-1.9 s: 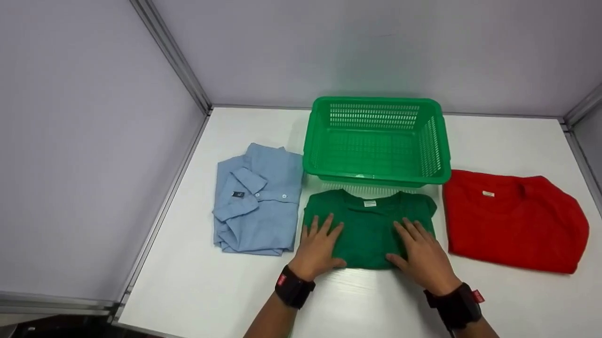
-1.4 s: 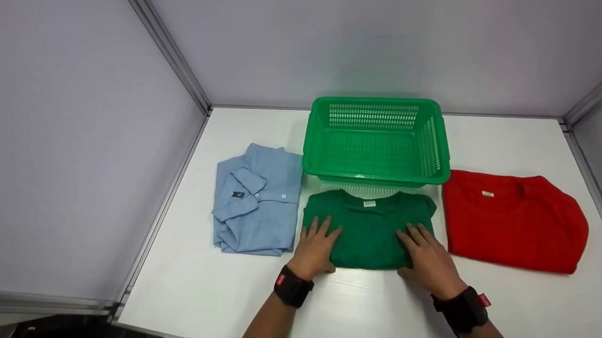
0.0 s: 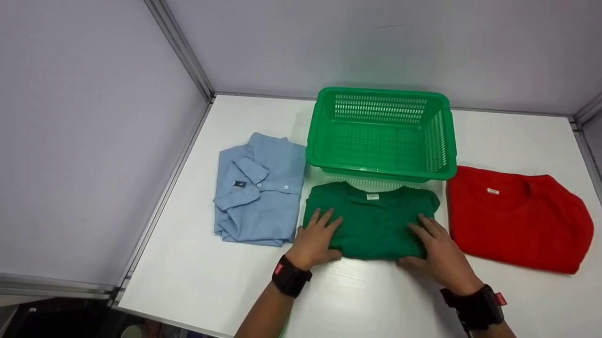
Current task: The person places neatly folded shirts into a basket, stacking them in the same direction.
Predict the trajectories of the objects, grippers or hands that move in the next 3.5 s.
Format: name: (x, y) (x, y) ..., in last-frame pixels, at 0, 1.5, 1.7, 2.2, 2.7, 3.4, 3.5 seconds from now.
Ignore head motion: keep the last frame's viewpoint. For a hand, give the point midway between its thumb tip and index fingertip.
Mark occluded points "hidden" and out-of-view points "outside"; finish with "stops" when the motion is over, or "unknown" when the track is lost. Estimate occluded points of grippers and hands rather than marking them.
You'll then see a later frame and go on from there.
folded green t-shirt: (372, 223) (372, 229) (373, 231) (374, 225) (380, 214) (391, 164) (392, 156)
left hand: (342, 232) (323, 212) (323, 210) (318, 205) (319, 197) (330, 149) (331, 141)
right hand: (404, 240) (422, 223) (423, 223) (428, 218) (438, 207) (451, 157) (451, 148)

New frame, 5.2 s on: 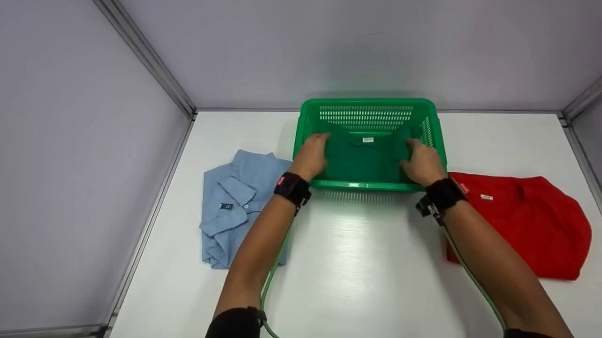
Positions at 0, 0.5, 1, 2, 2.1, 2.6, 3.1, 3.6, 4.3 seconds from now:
folded red shirt: (516, 225) (516, 225) (516, 225) (516, 225) (516, 225) (516, 225) (516, 225) (512, 226) (504, 232)
left hand: (325, 143) (330, 145) (330, 153) (328, 204) (331, 209) (331, 218) (326, 218) (338, 224) (366, 236)
right hand: (405, 150) (403, 149) (411, 157) (434, 202) (436, 206) (461, 223) (487, 230) (493, 233) (485, 246)

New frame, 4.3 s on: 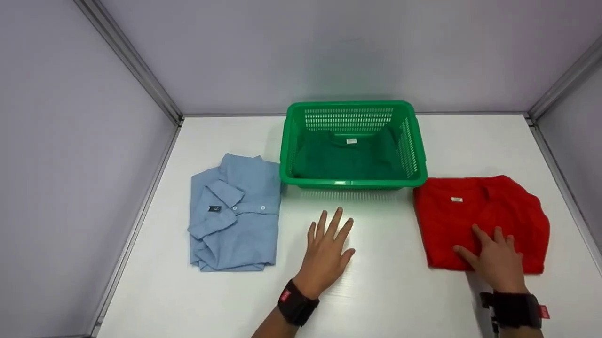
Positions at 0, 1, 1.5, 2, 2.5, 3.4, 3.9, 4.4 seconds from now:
folded red shirt: (481, 223) (418, 259) (390, 265) (382, 268) (359, 274) stops
left hand: (352, 232) (361, 240) (372, 262) (367, 268) (342, 267) (345, 268) (343, 269) (309, 254)
right hand: (464, 238) (405, 276) (395, 273) (405, 264) (391, 272) (376, 271) (375, 272) (409, 257)

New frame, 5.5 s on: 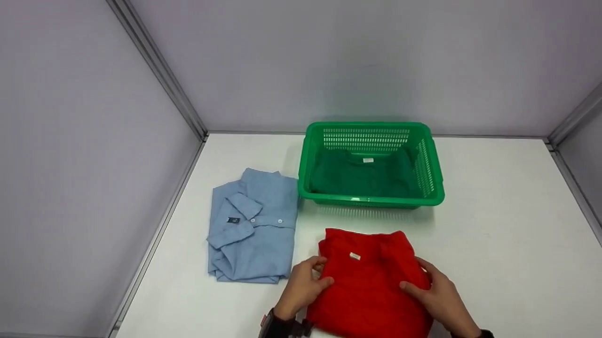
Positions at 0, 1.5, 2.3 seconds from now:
folded red shirt: (370, 284) (380, 219) (380, 178)
left hand: (332, 268) (335, 209) (337, 167)
right hand: (405, 267) (424, 201) (423, 163)

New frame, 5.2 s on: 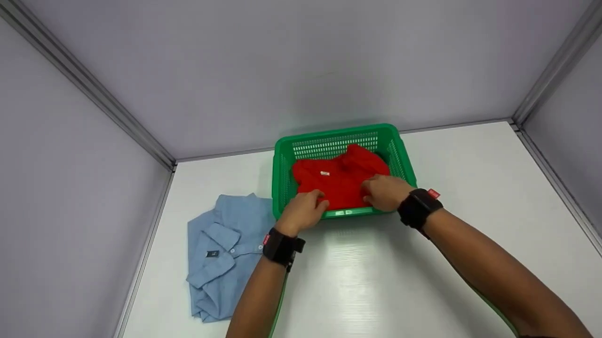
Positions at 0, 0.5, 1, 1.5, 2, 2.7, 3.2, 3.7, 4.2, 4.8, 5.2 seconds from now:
folded light blue collared shirt: (233, 256) (233, 256) (233, 256) (233, 256) (232, 263) (234, 279) (232, 280) (232, 279) (232, 279) (235, 283) (235, 286)
left hand: (327, 197) (331, 207) (322, 202) (233, 249) (242, 263) (238, 285) (242, 291) (242, 289) (244, 288) (244, 294) (242, 297)
right hand: (363, 194) (355, 194) (357, 199) (358, 203) (349, 215) (280, 269) (250, 261) (249, 266) (251, 269) (254, 277) (253, 281)

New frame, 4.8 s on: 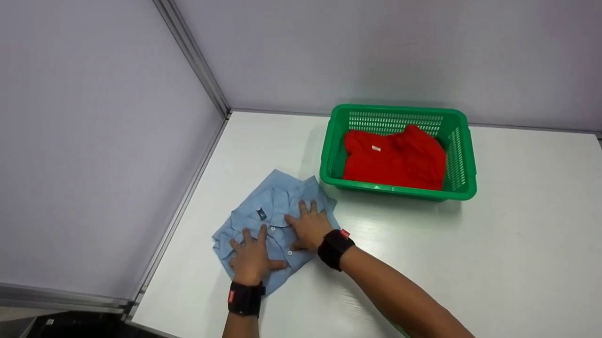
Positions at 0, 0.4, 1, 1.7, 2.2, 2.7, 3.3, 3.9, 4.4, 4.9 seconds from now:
folded light blue collared shirt: (273, 230) (273, 233) (274, 233) (275, 235) (282, 241) (292, 246) (294, 245) (311, 253) (331, 260) (355, 263)
left hand: (278, 242) (276, 244) (273, 240) (273, 242) (281, 247) (287, 251) (285, 252) (301, 257) (320, 261) (342, 262)
right hand: (289, 230) (288, 233) (291, 238) (291, 242) (298, 248) (306, 251) (304, 248) (320, 257) (340, 264) (363, 267)

